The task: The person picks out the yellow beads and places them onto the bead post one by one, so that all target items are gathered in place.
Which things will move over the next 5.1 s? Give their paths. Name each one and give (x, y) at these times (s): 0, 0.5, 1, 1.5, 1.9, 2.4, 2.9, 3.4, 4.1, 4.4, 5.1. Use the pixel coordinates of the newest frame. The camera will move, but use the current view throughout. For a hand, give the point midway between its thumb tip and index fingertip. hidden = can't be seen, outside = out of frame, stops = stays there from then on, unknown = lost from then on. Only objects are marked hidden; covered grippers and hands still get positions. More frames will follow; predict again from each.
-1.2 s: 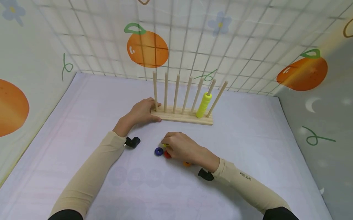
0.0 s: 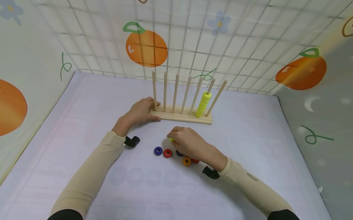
yellow bead: (172, 139) (177, 133) (181, 130) (182, 126) hidden hidden hidden hidden hidden hidden (211, 87)
right hand: (169, 140) (174, 134) (177, 129) (180, 126) (182, 123) (185, 120) (188, 115) (194, 108) (200, 100) (204, 95) (211, 85)

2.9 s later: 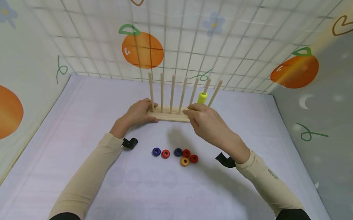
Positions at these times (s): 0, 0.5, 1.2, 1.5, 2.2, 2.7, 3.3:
yellow bead: hidden hidden hidden hidden (207, 87) (210, 80) (207, 81)
right hand: (185, 115) (190, 108) (196, 100) (200, 95) (207, 85) (209, 78) (205, 79)

